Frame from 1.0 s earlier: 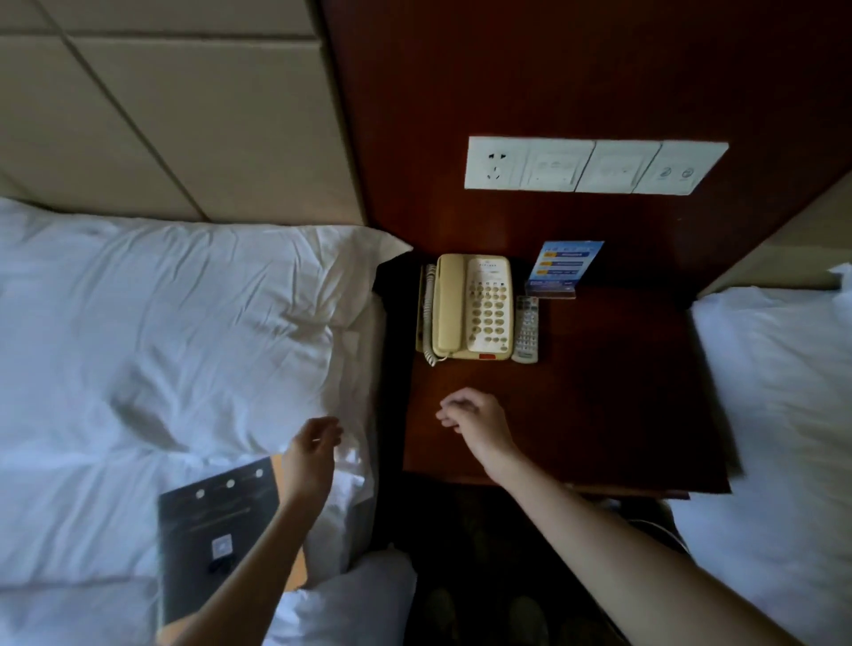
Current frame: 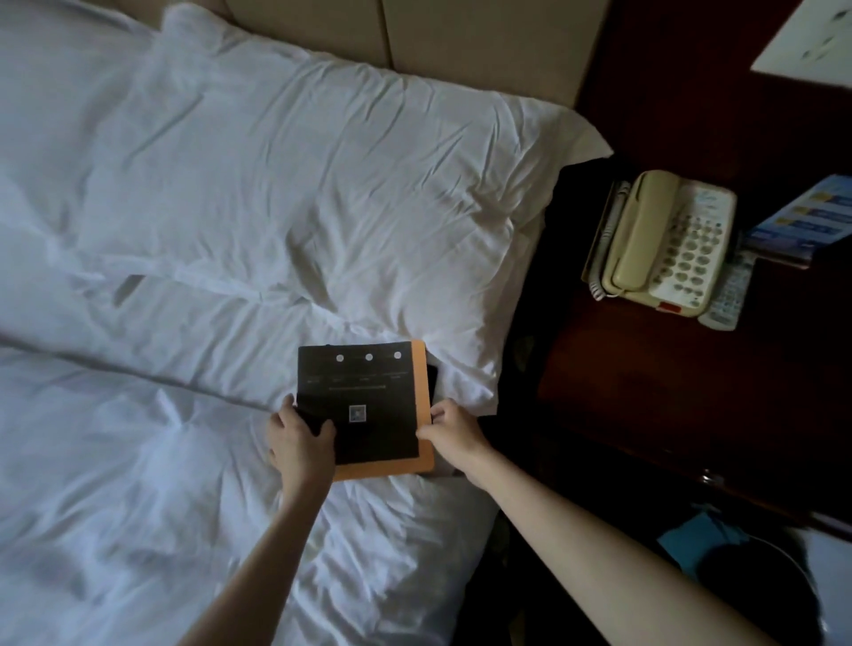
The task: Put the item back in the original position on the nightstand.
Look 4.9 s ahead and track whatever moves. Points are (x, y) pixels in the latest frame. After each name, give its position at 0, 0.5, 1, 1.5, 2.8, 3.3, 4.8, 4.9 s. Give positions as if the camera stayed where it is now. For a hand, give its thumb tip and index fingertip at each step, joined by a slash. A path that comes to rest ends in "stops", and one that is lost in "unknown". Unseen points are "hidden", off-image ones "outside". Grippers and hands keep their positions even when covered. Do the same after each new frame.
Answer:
black booklet with orange border: (365, 409) (432, 401) (652, 350) (816, 370) outside (849, 320) outside outside
left hand: (324, 424)/(289, 397) (387, 430)/(373, 410) (606, 376)/(600, 359) (755, 371)/(835, 362) (849, 345)/(850, 310) outside/(846, 316) (492, 384)/(499, 371) (445, 391)/(447, 376)
right hand: (418, 431)/(426, 418) (498, 419)/(492, 420) (712, 373)/(701, 366) outside outside outside (648, 401)/(626, 399) (602, 407)/(584, 404)

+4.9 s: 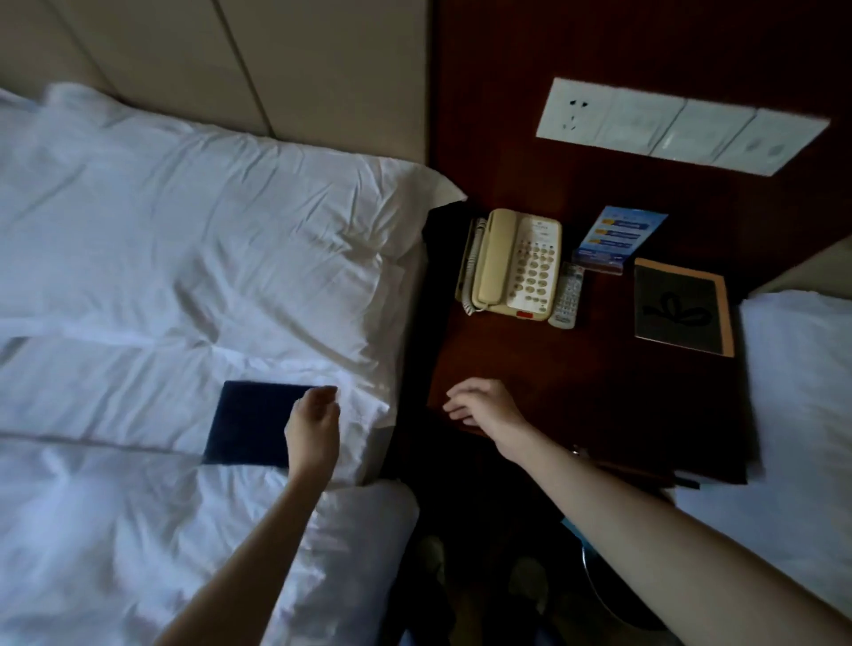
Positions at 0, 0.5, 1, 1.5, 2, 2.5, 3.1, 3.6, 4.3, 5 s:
dark blue notepad holder: (264, 424) (280, 423) (286, 427) (367, 426) (491, 383) (578, 365) (658, 341) (664, 299) (653, 305) (656, 304)
left hand: (330, 405)/(333, 392) (214, 442)/(205, 424) (216, 437)/(205, 430) (321, 426)/(313, 429) (488, 403)/(483, 399) (570, 408)/(590, 376) (650, 363)/(650, 347) (660, 318)/(654, 308) (644, 329)/(637, 316) (642, 325)/(639, 312)
right hand: (458, 399)/(445, 398) (347, 435)/(341, 429) (313, 435)/(322, 433) (404, 435)/(402, 421) (529, 367)/(525, 367) (615, 371)/(616, 347) (693, 341)/(699, 322) (696, 327)/(702, 313) (677, 341)/(701, 315) (682, 337)/(698, 317)

